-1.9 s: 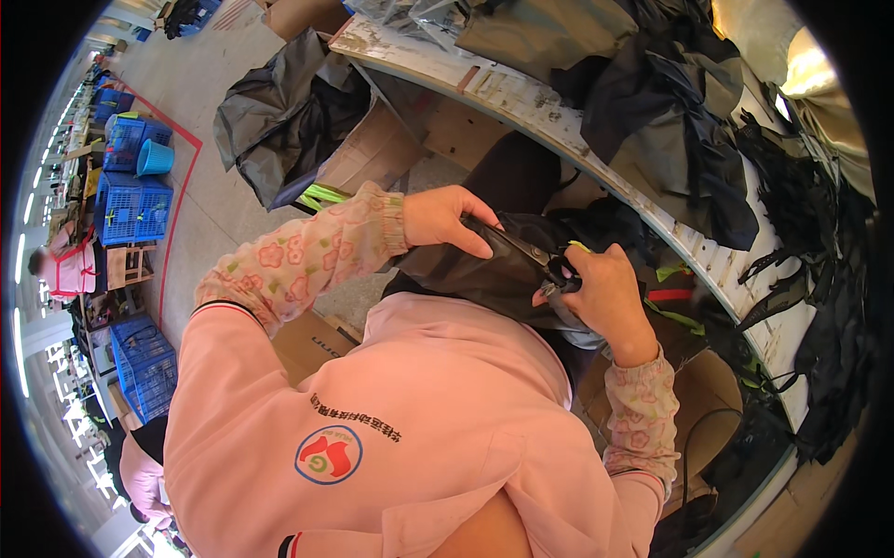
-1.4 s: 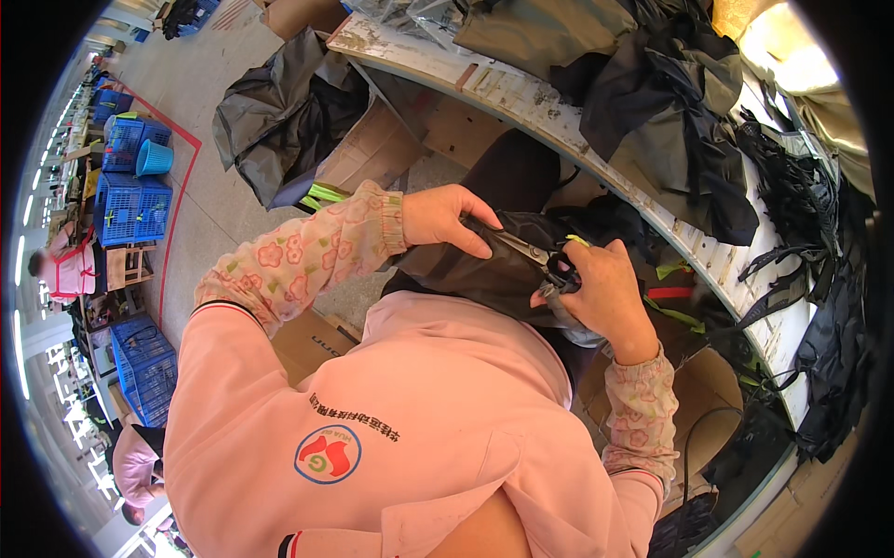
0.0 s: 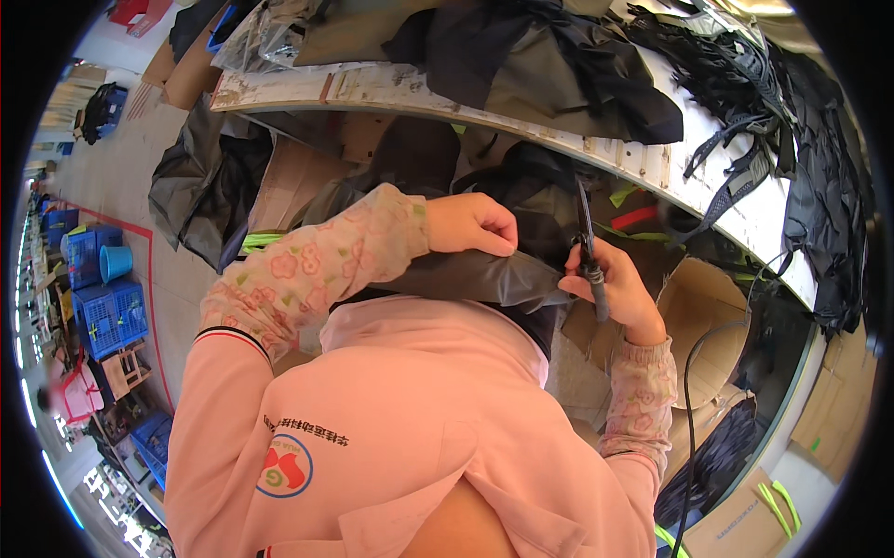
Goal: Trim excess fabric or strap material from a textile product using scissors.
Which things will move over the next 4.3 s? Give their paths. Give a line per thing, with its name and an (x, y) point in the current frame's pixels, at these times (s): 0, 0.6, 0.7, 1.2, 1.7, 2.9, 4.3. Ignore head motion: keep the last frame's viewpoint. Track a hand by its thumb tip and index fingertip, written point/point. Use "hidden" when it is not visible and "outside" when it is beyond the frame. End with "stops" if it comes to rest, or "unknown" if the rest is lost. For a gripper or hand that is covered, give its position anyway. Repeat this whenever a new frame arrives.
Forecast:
scissors with wrapped handles: (588, 251) (589, 286) (592, 288) (591, 290) (591, 299) (803, 265) (588, 263)
olive and black fabric panel: (475, 272) (491, 286) (493, 286) (494, 287) (497, 294) (453, 250) (405, 216)
left hand: (510, 256)/(503, 255) (540, 284)/(540, 276) (541, 284)/(541, 276) (536, 280)/(537, 273) (535, 288)/(534, 280) (318, 143)/(331, 129) (318, 222)/(347, 200)
right hand: (564, 287)/(575, 271) (586, 324)/(619, 290) (591, 336)/(628, 300) (602, 328)/(627, 307) (597, 334)/(625, 316) (766, 267)/(781, 254) (572, 257)/(579, 252)

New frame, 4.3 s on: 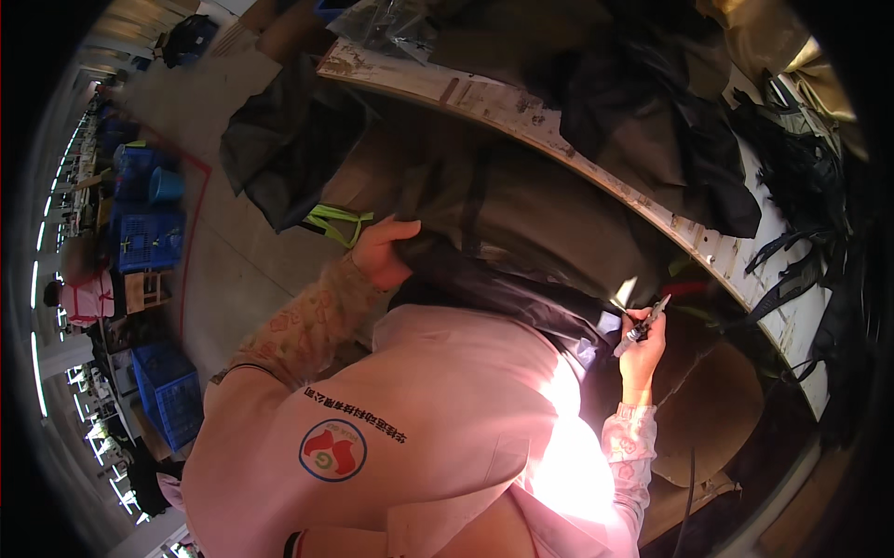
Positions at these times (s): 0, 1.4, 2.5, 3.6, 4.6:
scissors with wrapped handles: (641, 328) (652, 327) (638, 308) (695, 288) (672, 305)
olive and black fabric panel: (503, 244) (343, 166) (285, 141) stops
olive and black fabric panel: (657, 139) (657, 139) (679, 135) (518, 258) (518, 286)
left hand: (414, 223)/(446, 208) (153, 141)/(166, 121) (731, 58)/(715, 47) (377, 212)/(375, 202) (467, 209)/(469, 190)
right hand: (628, 318)/(636, 316) (628, 317)/(643, 317) (614, 312)/(624, 310) (672, 282)/(681, 282) (640, 313)/(655, 305)

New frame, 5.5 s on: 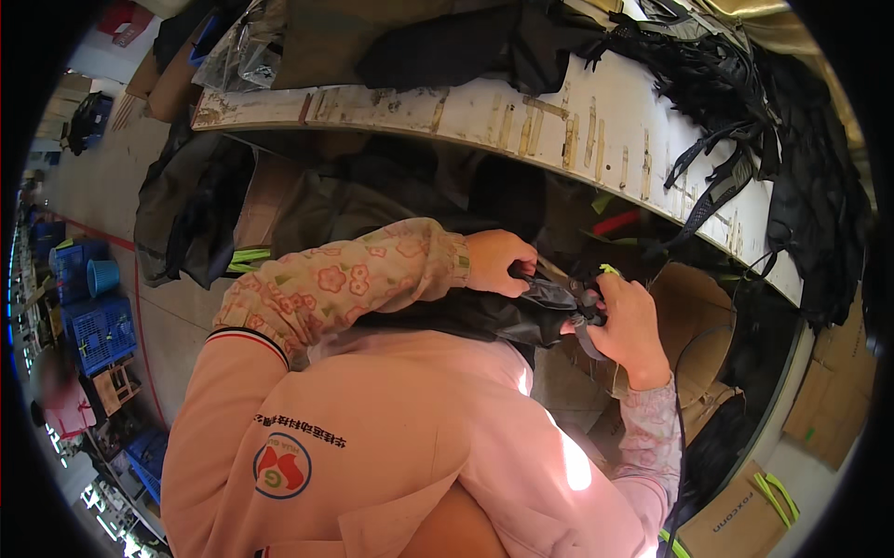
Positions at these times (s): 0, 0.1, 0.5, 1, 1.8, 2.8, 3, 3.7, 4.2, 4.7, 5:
scissors with wrapped handles: (580, 294) (577, 296) (573, 299) (573, 303) (569, 303) (587, 275) (584, 271) (575, 274) (574, 275) (572, 276) (576, 270)
olive and black fabric panel: (468, 307) (471, 308) (472, 312) (472, 312) (469, 313) (399, 268) (398, 264) (418, 271) (419, 271) (414, 269) (397, 267)
left hand: (523, 292)/(523, 278) (524, 291)/(523, 278) (527, 297)/(516, 282) (518, 290)/(513, 277) (520, 294)/(516, 282) (347, 223)/(340, 212) (339, 215)/(327, 213) (368, 246)/(370, 226) (370, 266)/(381, 239) (366, 255)/(367, 233) (356, 218)/(341, 205)
right hand: (574, 322)/(602, 294) (587, 330)/(609, 305) (573, 335)/(607, 309) (577, 334)/(610, 316) (569, 335)/(602, 313) (567, 280)/(579, 274) (566, 276)/(579, 272) (563, 280)/(573, 275) (562, 281)/(573, 274) stops

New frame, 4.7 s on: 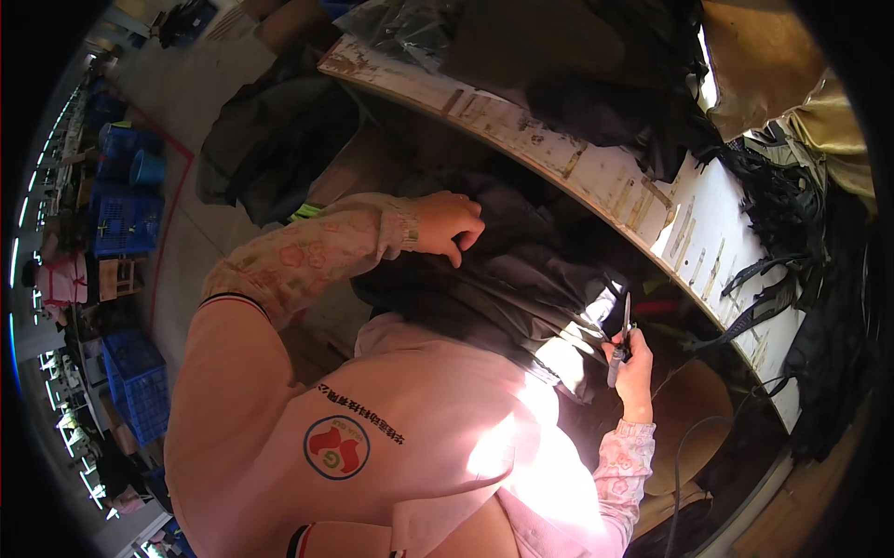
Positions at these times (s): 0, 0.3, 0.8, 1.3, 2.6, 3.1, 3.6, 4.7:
scissors with wrapped handles: (622, 345) (629, 341) (622, 340) (626, 324) (541, 266) (541, 268) (543, 275) (552, 280)
olive and black fabric panel: (489, 290) (482, 284) (480, 288) (474, 285) (472, 281) (471, 279) (472, 283) (482, 286)
left hand: (454, 261)/(463, 242) (478, 229)/(467, 210) (443, 249)/(450, 222) (452, 236)/(456, 220) (478, 246)/(494, 226) (480, 247)/(496, 227) (480, 247)/(497, 227) (484, 244)/(493, 239)
right hand: (609, 347)/(620, 343) (607, 345)/(621, 342) (605, 346)/(618, 342) (621, 329)/(627, 319) (535, 299)/(566, 271) (544, 300)/(568, 274) (549, 305)/(568, 284) (544, 316)/(584, 290)

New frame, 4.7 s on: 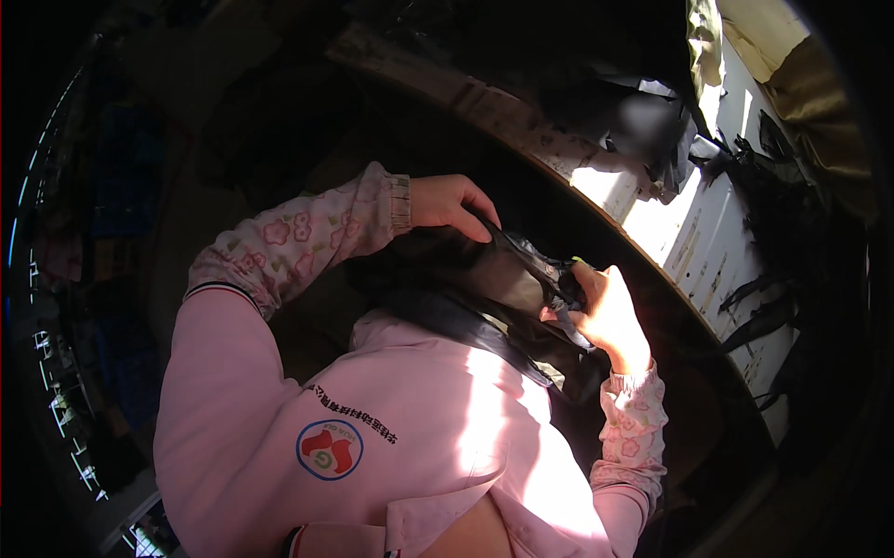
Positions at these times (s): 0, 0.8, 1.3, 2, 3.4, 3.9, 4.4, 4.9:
scissors with wrapped handles: (553, 283) (548, 276) (548, 278) (569, 279) (572, 371) (575, 370) (571, 347) (566, 322)
olive and black fabric panel: (482, 286) (477, 281) (476, 283) (479, 292) (478, 231) (472, 238) (298, 116) (252, 99)
left hand: (487, 244)/(496, 239) (492, 249)/(498, 241) (494, 250)/(498, 245) (523, 241)/(526, 235) (364, 231)/(395, 224) (344, 213)/(385, 191) (169, 92)/(176, 97) (502, 96)/(520, 81)
right hand: (543, 319)/(584, 296) (546, 308)/(578, 286) (560, 305)/(577, 285) (556, 302)/(589, 288) (561, 374)/(569, 371) (564, 371)/(571, 365) (570, 353)/(579, 346) (559, 343)/(557, 336)

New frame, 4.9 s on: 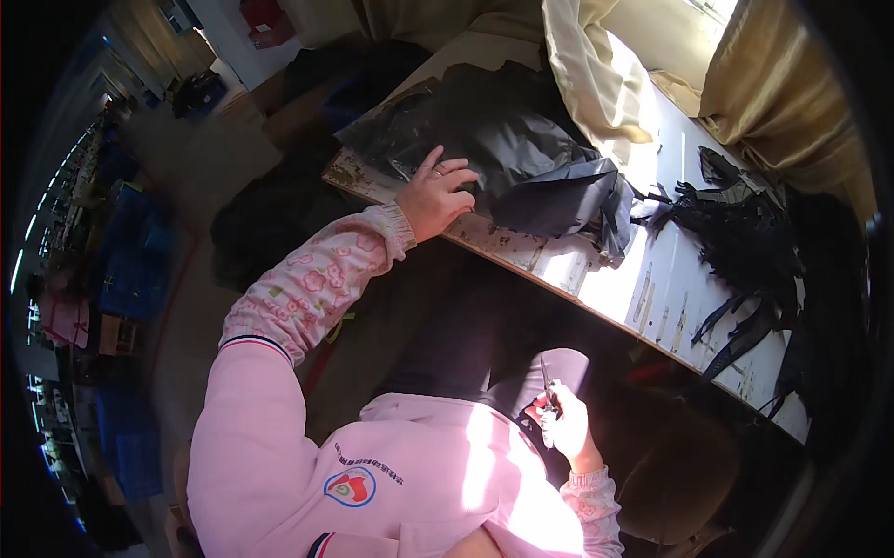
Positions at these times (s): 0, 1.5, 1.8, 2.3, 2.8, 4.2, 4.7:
scissors with wrapped handles: (549, 393) (707, 190) (684, 152) (686, 181) (690, 172) (693, 195) (698, 252)
golden satin curtain: (587, 70) (637, 16) outside outside outside outside (697, 34)
left hand: (466, 210)/(477, 195) (721, 81)/(718, 72) outside outside outside (637, 37)/(620, 1) (791, 90)/(789, 94)
right hand: (546, 413)/(543, 407) (696, 178)/(701, 179) (672, 148)/(680, 152) (672, 173)/(676, 170) (676, 160)/(678, 165) (684, 180)/(688, 184) (690, 242)/(694, 240)

